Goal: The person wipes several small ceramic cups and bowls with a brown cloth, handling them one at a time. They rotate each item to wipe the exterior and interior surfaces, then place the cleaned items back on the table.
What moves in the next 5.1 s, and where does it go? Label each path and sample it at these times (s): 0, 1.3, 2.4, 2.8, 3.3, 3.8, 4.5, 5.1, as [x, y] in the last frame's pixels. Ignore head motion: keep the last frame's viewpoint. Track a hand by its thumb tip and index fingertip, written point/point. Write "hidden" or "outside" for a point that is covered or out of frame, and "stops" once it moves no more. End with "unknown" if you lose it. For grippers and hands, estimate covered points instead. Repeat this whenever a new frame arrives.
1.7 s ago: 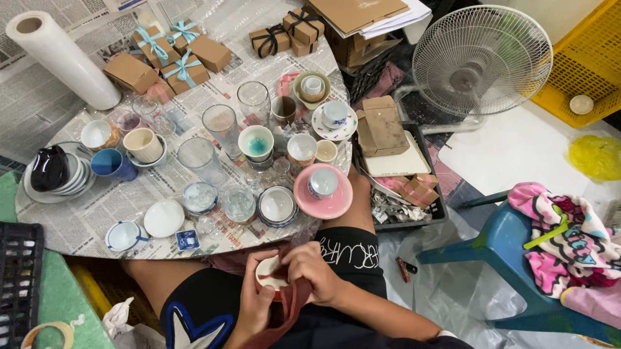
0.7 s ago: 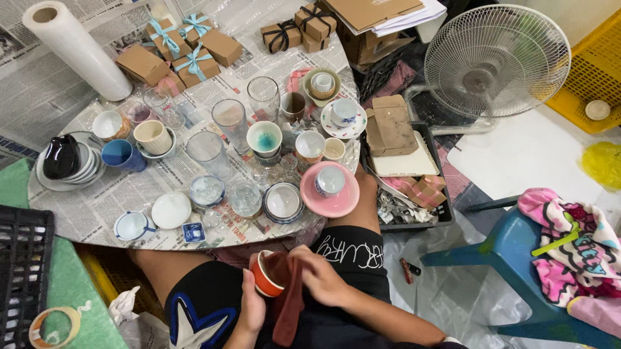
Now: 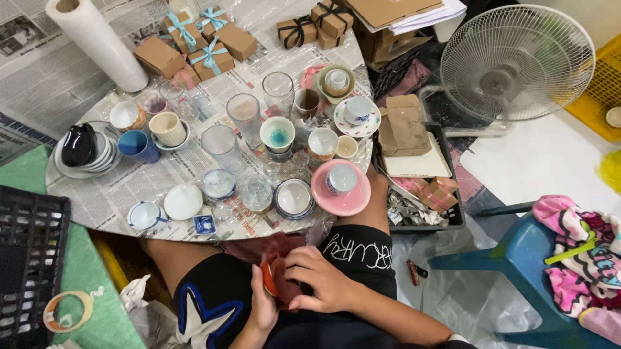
small red cup with cream interior: [269, 278] [310, 255] [283, 274] [246, 275] [253, 274] [232, 263] [91, 190] [112, 187]
brown cloth: [285, 278] [322, 286] [305, 297] [312, 246] [267, 281] [245, 274] [272, 277] [256, 282]
left hand: [251, 268]/[278, 252] [268, 273]/[273, 251] [293, 298]/[277, 269] [248, 299]/[230, 256] [273, 279]/[248, 249] [211, 267]/[243, 246] [110, 191]/[78, 188] [117, 196]/[101, 188]
right hand: [290, 310]/[286, 276] [330, 259]/[320, 240] [302, 261]/[288, 258] [333, 221]/[309, 214] [283, 313]/[272, 276] [266, 296]/[247, 283] [288, 253]/[278, 249] [267, 258]/[257, 257]

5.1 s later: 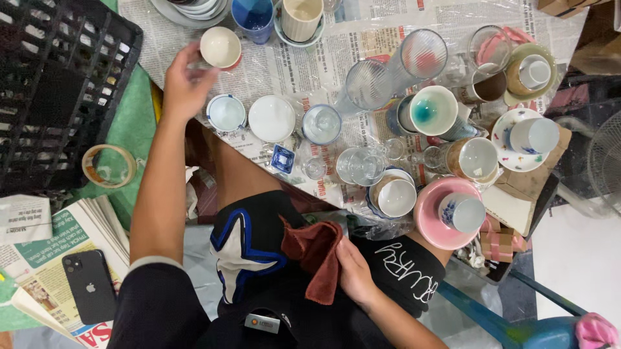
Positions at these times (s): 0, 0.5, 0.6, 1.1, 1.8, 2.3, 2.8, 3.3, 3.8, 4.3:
white cup with blue stripes: [226, 113] [219, 114] [209, 118] [282, 210] [350, 301] [377, 330] [371, 330] [366, 316] [353, 292] [361, 321]
brown cloth: [316, 254] [325, 237] [330, 241] [396, 247] [352, 328] [367, 331] [375, 317] [369, 303] [356, 312] [370, 326]
left hand: [217, 70]/[200, 43] [234, 134]/[209, 92] [227, 132]/[200, 97] [249, 200]/[291, 195] [353, 287]/[357, 284] [385, 332]/[377, 302] [366, 341]/[382, 309] [365, 329]/[373, 288] [355, 282]/[358, 272] [360, 318]/[360, 296]
right hand: [342, 241]/[326, 226] [360, 225]/[332, 219] [368, 236]/[339, 228] [422, 263]/[405, 235] [363, 329]/[359, 315] [356, 321]/[361, 297] [363, 298]/[356, 279] [359, 288]/[369, 262] [352, 299]/[355, 288] [360, 322]/[358, 292]

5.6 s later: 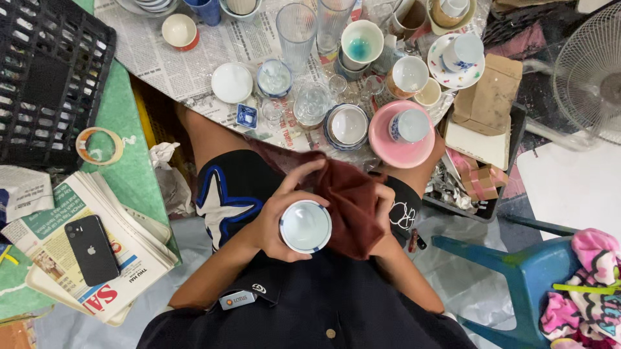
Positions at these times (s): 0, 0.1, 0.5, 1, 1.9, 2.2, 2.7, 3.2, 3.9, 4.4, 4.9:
white cup with blue stripes: [305, 227] [304, 227] [300, 231] [267, 215] [296, 184] [286, 191] hidden hidden [307, 210] [296, 198] [302, 194]
brown cloth: [349, 205] [346, 209] [351, 221] [357, 199] [376, 170] [392, 131] [329, 227] [292, 201] [325, 212] [314, 208] [319, 188]
left hand: [303, 255]/[320, 205] [304, 258]/[323, 206] [300, 262]/[319, 211] [269, 247]/[291, 189] [307, 198]/[300, 159] [295, 211]/[288, 163] [307, 219]/[299, 174] [303, 183]/[308, 170] [318, 225]/[314, 185] [295, 203]/[303, 175] [297, 177]/[316, 179]
right hand: [319, 213]/[340, 179] [333, 227]/[354, 186] [387, 196]/[352, 196] [428, 184]/[413, 169] [445, 119]/[442, 135] [468, 94]/[451, 119] [353, 212]/[320, 204] [320, 209]/[316, 202] [319, 213]/[304, 205] [310, 213]/[301, 203] [331, 220]/[318, 211]

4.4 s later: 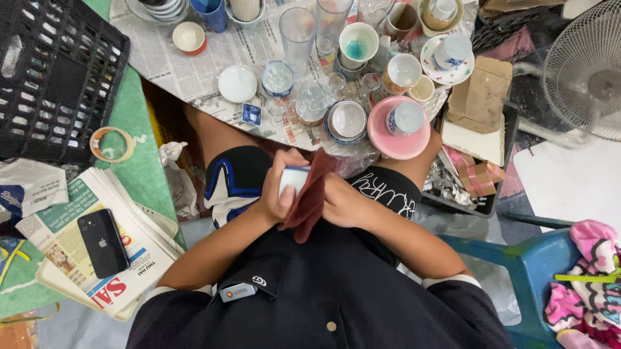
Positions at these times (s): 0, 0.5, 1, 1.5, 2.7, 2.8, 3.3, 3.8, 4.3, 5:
white cup with blue stripes: [294, 183] [300, 182] [308, 194] [319, 171] hidden hidden hidden hidden hidden [301, 172]
brown cloth: [311, 196] [316, 177] [331, 198] [358, 178] [284, 193] [294, 191] [295, 189] [291, 192] [288, 186] [325, 175]
left hand: [293, 187]/[300, 163] [295, 165]/[313, 168] [318, 211]/[310, 176] [317, 195]/[300, 160] [323, 203]/[327, 179] [324, 203]/[327, 182] [298, 187]/[304, 164] [317, 209]/[324, 172] [308, 190]/[305, 165] [309, 185]/[290, 143]
right hand: [308, 201]/[299, 191] [328, 207]/[315, 199] [324, 194]/[310, 177] [320, 202]/[334, 162] [301, 195]/[301, 170] [310, 184]/[307, 164] [325, 165]/[305, 167] [296, 206]/[291, 184] [300, 178]/[290, 157] [297, 172]/[305, 139]

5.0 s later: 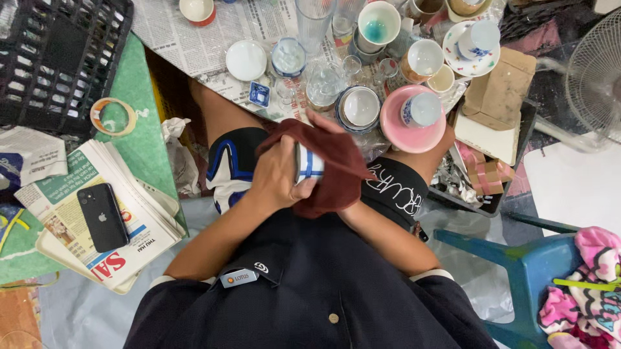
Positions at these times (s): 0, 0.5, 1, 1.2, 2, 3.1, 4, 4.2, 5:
white cup with blue stripes: [310, 164] [308, 162] [306, 160] [320, 169] [452, 207] [407, 190] [311, 191] hidden hidden
brown cloth: [335, 170] [296, 188] [324, 177] [344, 180] [413, 194] [434, 198] [341, 194] [317, 190] [319, 181]
left hand: [318, 179]/[300, 133] [312, 177]/[320, 153] [319, 173]/[300, 135] [335, 190]/[319, 141] [300, 182]/[301, 165] [367, 161]/[372, 146] [330, 214]/[313, 162] [320, 189]/[304, 151] [322, 178]/[315, 153]
right hand: [305, 164]/[316, 129] [299, 180]/[296, 154] [333, 151]/[317, 135] [325, 160]/[323, 140] [427, 179]/[448, 167] [389, 194]/[404, 168] [315, 200]/[327, 161] [307, 192]/[311, 160] [326, 165]/[321, 147]

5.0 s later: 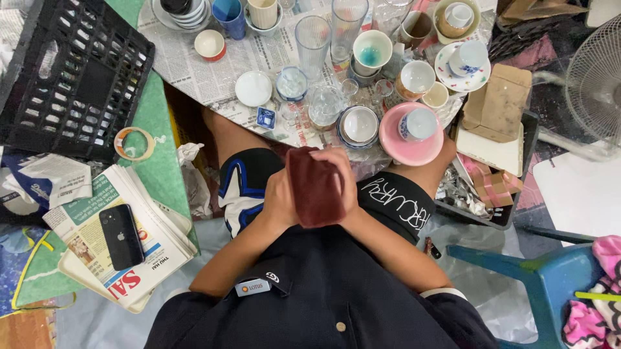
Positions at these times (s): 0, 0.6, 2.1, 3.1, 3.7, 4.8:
white cup with blue stripes: hidden [320, 179] [315, 184] [300, 172] [319, 189] [295, 180]
brown cloth: [315, 187] [347, 179] [333, 215] [366, 171] [336, 197] [379, 171]
left hand: [319, 186]/[311, 162] [334, 190]/[320, 152] [323, 179]/[314, 163] [292, 164]/[304, 151] [315, 171]/[324, 174] [280, 176]/[293, 158]
right hand: [321, 172]/[316, 156] [323, 167]/[322, 149] [318, 212]/[312, 178] [385, 151]/[385, 131] [331, 218]/[321, 200] [422, 168]/[414, 137]

